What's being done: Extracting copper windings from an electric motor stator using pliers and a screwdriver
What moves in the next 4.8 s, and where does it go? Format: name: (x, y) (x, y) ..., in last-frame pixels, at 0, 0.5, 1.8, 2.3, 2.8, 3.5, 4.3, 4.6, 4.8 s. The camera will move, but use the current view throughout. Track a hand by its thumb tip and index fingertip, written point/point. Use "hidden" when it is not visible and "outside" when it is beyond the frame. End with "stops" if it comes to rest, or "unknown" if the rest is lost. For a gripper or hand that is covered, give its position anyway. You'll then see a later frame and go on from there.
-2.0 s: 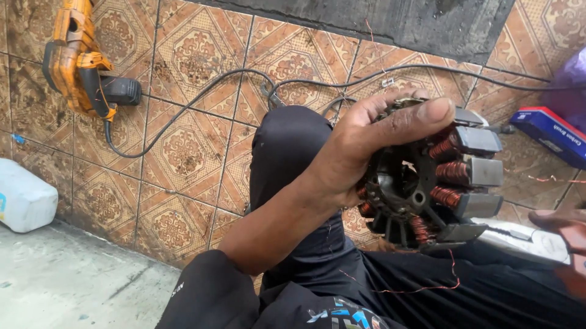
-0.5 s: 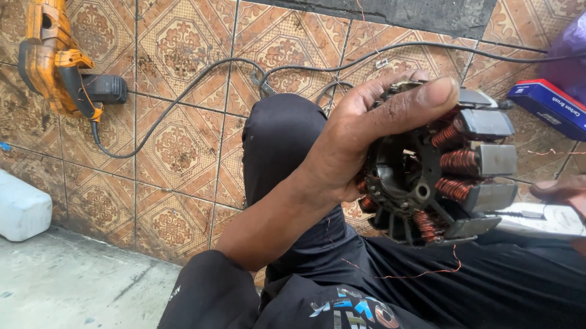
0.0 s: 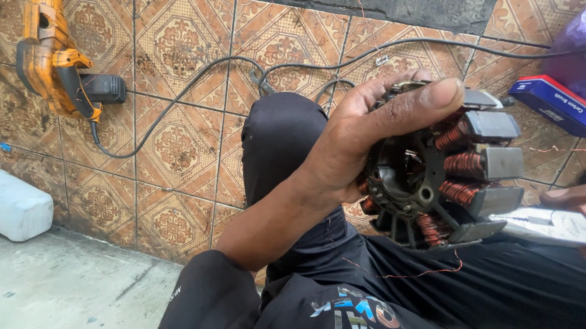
motor stator with copper windings: (443, 168) (425, 148) (395, 164) (450, 164) (453, 165) (396, 154) (435, 168) (454, 173) (462, 173)
dark-handled long-nose pliers: hidden hidden (498, 206) hidden hidden outside (531, 213) (530, 211) (523, 210)
left hand: (430, 102)/(448, 82) (394, 69)/(413, 74) (400, 140)/(425, 114) (429, 81)/(449, 106) (432, 74)/(474, 65) (376, 80)/(423, 77) (414, 83)/(436, 99) (441, 84)/(456, 112) (453, 86)/(468, 107)

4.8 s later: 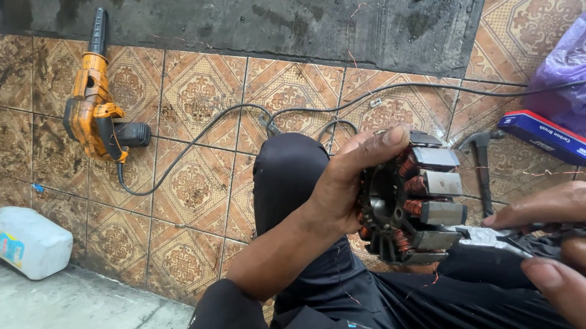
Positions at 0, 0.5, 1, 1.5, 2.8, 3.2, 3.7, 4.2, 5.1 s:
motor stator with copper windings: (411, 199) (414, 201) (415, 203) (423, 203) (420, 204) (425, 207) stops
dark-handled long-nose pliers: (485, 238) (490, 240) (494, 241) (502, 243) (506, 240) (514, 244) (512, 248) (509, 244) (513, 241)
left hand: (399, 137)/(413, 151) (402, 143)/(416, 157) (405, 143)/(413, 152) (413, 145)/(426, 148) (410, 150)/(422, 157) (410, 154)/(429, 147) (411, 161)/(420, 154) (410, 162)/(419, 157) (408, 166)/(415, 145)
right hand: (530, 269)/(499, 230) (533, 268)/(506, 237) (525, 265)/(527, 277) (539, 267)/(541, 277) (548, 263)/(510, 235) (548, 263)/(540, 265) (546, 259)/(539, 272) (547, 256)/(515, 249) (545, 240)/(551, 284)

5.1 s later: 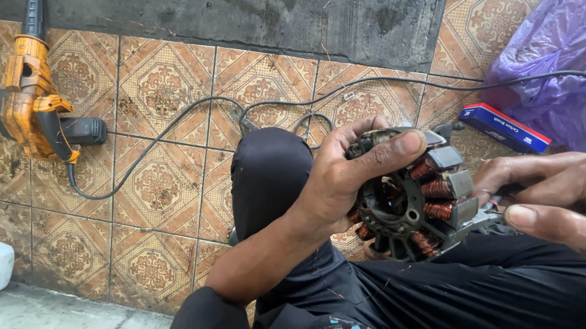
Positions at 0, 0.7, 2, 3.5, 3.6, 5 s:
dark-handled long-nose pliers: (485, 217) (486, 211) (493, 221) (498, 222) stops
left hand: (399, 148)/(398, 128) (407, 146)/(400, 132) (401, 149)/(405, 146) (408, 148)/(410, 140) (407, 148)/(408, 142) (397, 152)/(391, 138)
right hand: (515, 213)/(519, 253) (508, 214)/(532, 246) (511, 224)/(519, 256) (532, 242)/(504, 242) (531, 240)/(521, 253) (530, 239)/(542, 263)

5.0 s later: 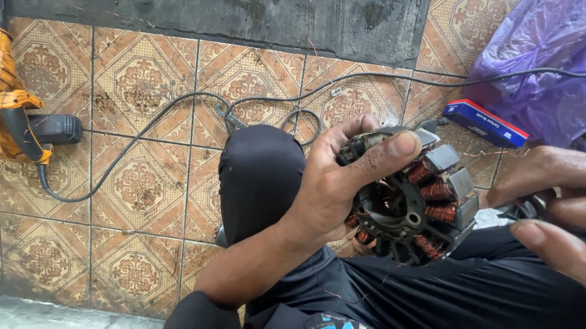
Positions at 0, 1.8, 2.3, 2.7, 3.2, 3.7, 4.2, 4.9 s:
motor stator with copper windings: (410, 196) (423, 135) (430, 125) (429, 127) (423, 132) (405, 178) (379, 201) (401, 200)
dark-handled long-nose pliers: (490, 218) hidden (475, 160) (469, 166) (460, 168) (505, 207) (432, 223) hidden
left hand: (394, 150)/(385, 136) (416, 129)/(367, 131) (430, 128)/(368, 128) (429, 135)/(372, 129) (417, 126)/(372, 129) (360, 113)/(401, 112) (340, 125)/(389, 120) (365, 124)/(410, 122)

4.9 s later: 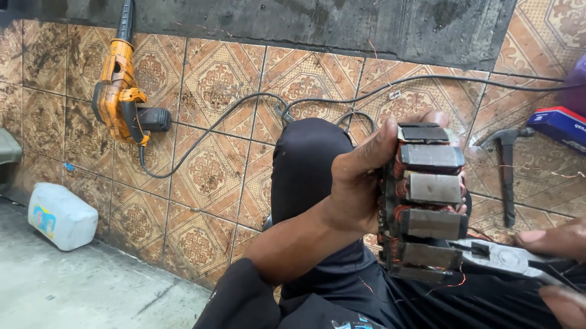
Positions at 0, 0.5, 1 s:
motor stator with copper windings: (422, 203) (433, 206) (433, 194)
left hand: (390, 126)/(439, 125) (406, 132)/(443, 135) (406, 124)/(443, 136)

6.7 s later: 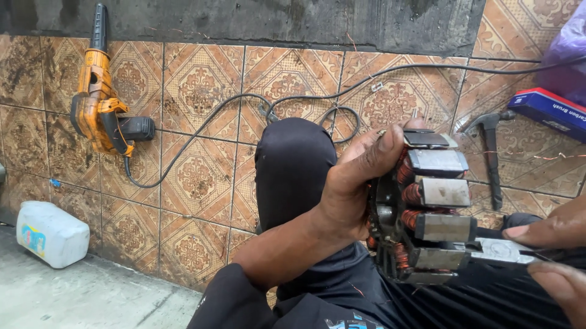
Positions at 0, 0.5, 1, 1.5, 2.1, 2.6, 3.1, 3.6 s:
motor stator with copper windings: (422, 207) (415, 198) (417, 210) (417, 212) (410, 222) (420, 221) (422, 219) (426, 217)
dark-handled long-nose pliers: (501, 250) (494, 236) (502, 247) (529, 263) (509, 296) (506, 274) (504, 261) (505, 254)
left hand: (395, 133)/(427, 139) (380, 129)/(410, 143) (388, 142)/(411, 142) (386, 139)/(417, 140) (387, 149)/(418, 152) (397, 145)/(423, 156) (397, 146)/(424, 155) (405, 146)/(427, 161)
right hand: (530, 260)/(520, 230) (529, 247)/(515, 222) (541, 275)/(520, 246) (562, 269)/(549, 269) (556, 294)/(556, 293) (554, 275)/(561, 240) (548, 243)/(551, 236) (542, 227)/(542, 242)

